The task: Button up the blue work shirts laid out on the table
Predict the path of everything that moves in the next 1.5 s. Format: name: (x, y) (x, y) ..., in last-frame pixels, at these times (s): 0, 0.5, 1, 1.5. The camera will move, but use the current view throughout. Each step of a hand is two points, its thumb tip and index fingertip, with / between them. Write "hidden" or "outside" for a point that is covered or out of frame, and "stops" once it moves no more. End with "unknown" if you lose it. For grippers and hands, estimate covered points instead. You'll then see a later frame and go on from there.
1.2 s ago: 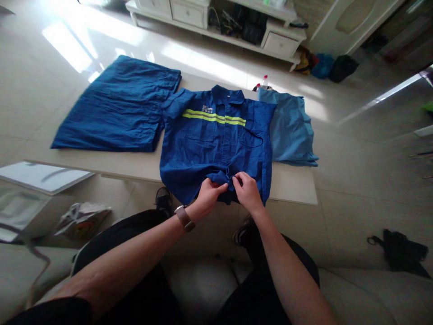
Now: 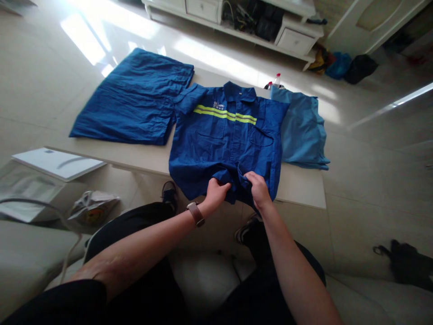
left hand: (233, 185)/(230, 181) (246, 224)/(245, 225) (233, 186)/(228, 184) (240, 179)/(240, 178)
right hand: (246, 173)/(244, 180) (258, 179)/(266, 177) (238, 179)/(236, 177) (242, 175)/(239, 174)

